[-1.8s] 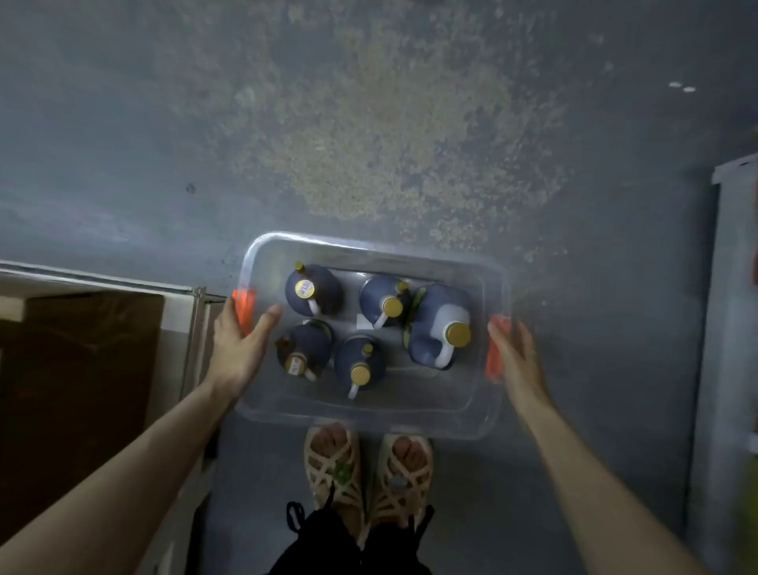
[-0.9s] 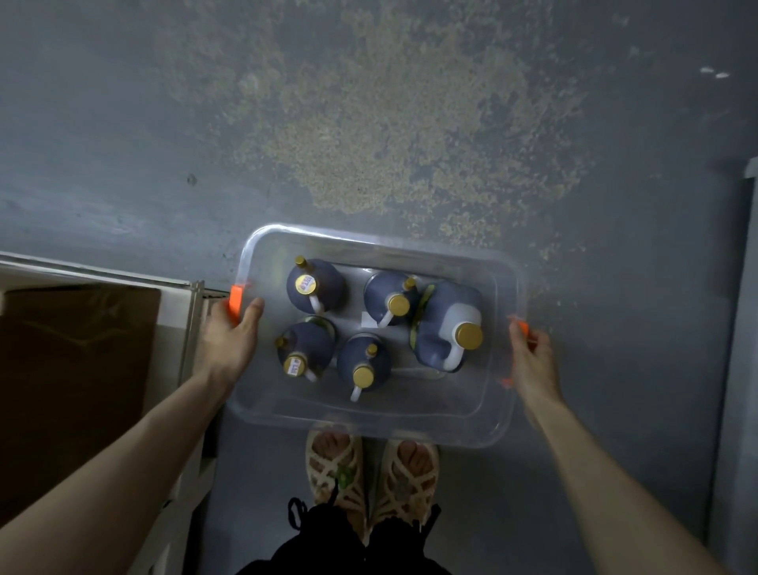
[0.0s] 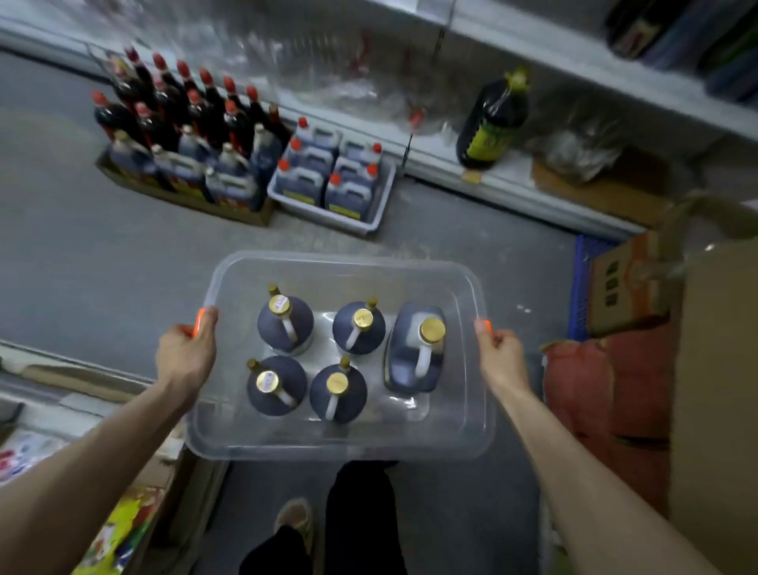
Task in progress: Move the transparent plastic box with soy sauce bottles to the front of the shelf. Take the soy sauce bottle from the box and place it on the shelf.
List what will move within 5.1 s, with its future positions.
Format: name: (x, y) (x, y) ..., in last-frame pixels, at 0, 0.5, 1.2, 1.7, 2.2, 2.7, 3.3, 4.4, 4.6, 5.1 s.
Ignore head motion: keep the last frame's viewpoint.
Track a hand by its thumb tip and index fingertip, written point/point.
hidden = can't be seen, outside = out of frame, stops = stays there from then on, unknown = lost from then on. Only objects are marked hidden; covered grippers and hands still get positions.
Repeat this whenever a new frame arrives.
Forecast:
clear plastic box with orange latches: (343, 356) (290, 108) outside outside outside outside (35, 97) (46, 100) stops
soy sauce bottle with gold cap: (359, 326) outside outside outside outside outside outside (2, 28) stops
soy sauce bottle with gold cap: (339, 392) (292, 124) outside outside outside outside (28, 119) (51, 137) stops
left hand: (210, 303)/(210, 352) outside outside outside outside outside outside outside outside outside
right hand: (480, 319)/(478, 336) outside outside outside outside outside (38, 23)/(48, 48) (27, 27)/(46, 45) (5, 16)/(23, 32) outside/(2, 42)

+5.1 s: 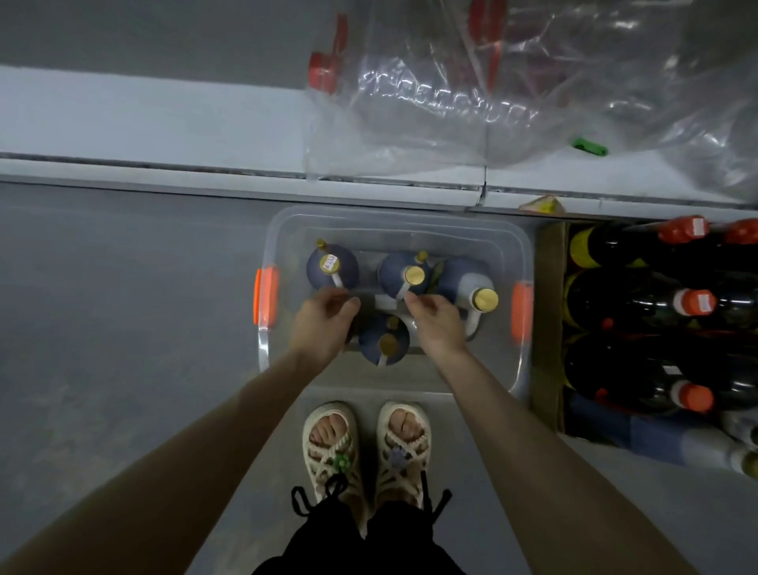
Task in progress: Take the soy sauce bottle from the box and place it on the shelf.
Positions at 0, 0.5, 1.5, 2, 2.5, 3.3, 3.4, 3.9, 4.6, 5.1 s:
right hand: (407, 290)/(408, 301) (406, 280)/(401, 287) unknown

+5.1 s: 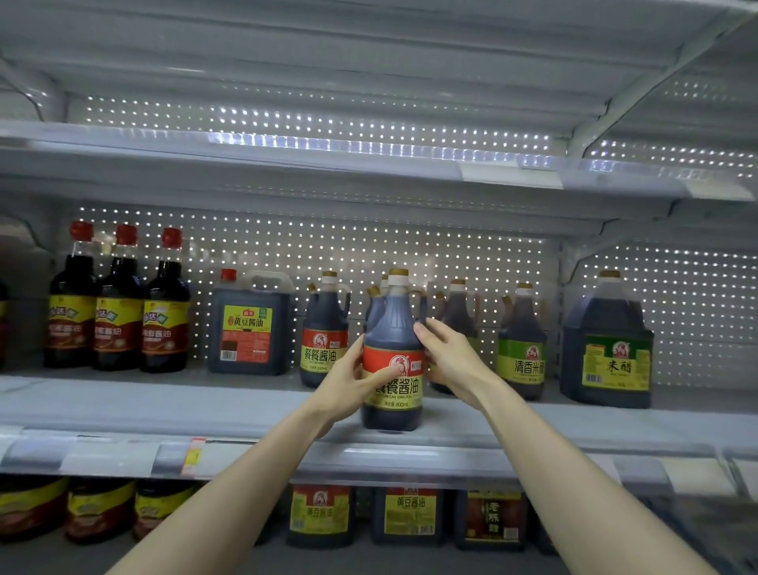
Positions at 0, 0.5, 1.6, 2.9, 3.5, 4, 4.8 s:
left hand: (399, 369)/(389, 335) (384, 385)/(375, 353) (383, 382)/(379, 354) (382, 382)/(373, 355) (380, 384)/(369, 356) stops
right hand: (412, 320)/(409, 320) (417, 355)/(410, 345) (416, 357)/(413, 348) stops

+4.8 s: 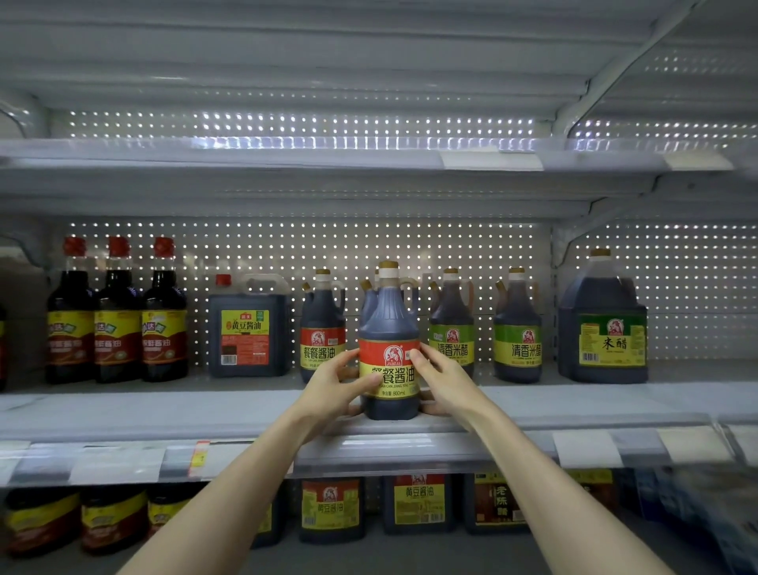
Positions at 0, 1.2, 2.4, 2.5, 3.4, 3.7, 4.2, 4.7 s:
soy sauce bottle with gold cap: (388, 345) (409, 337) stops
left hand: (378, 377)/(364, 349) outside unknown
right hand: (409, 348)/(410, 337) (153, 501)/(185, 443) unknown

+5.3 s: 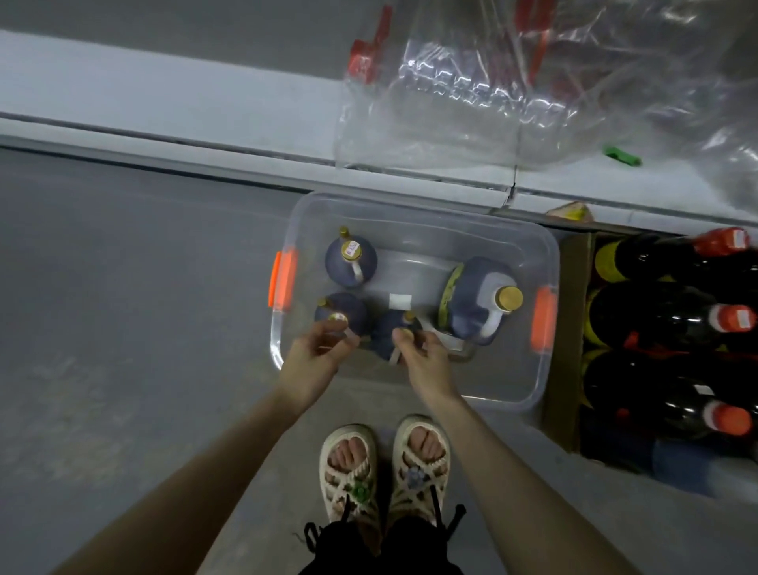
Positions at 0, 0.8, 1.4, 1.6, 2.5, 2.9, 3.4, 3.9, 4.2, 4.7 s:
soy sauce bottle with gold cap: (397, 333) (630, 317) hidden hidden hidden hidden hidden hidden hidden hidden
left hand: (352, 334)/(349, 323) (439, 295)/(420, 265) unknown
right hand: (396, 329)/(399, 337) (549, 209)/(550, 188) unknown

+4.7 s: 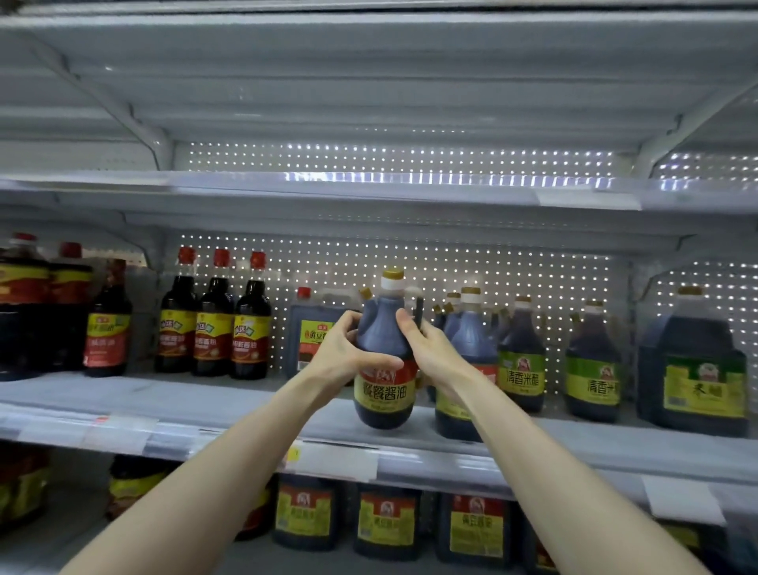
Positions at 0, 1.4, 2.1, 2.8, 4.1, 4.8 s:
soy sauce bottle with gold cap: (386, 353) (385, 360) (386, 360) (385, 358) (385, 359) (365, 355)
left hand: (405, 366)/(379, 329) (379, 368)/(380, 360) (378, 372)/(374, 359) (378, 371)/(381, 362) (378, 372)/(374, 361) (330, 404)/(325, 376)
right hand: (397, 306)/(396, 315) (406, 350)/(404, 345) (407, 358)/(405, 349) (407, 358)/(406, 350) (405, 359)/(403, 350) (380, 396)/(395, 381)

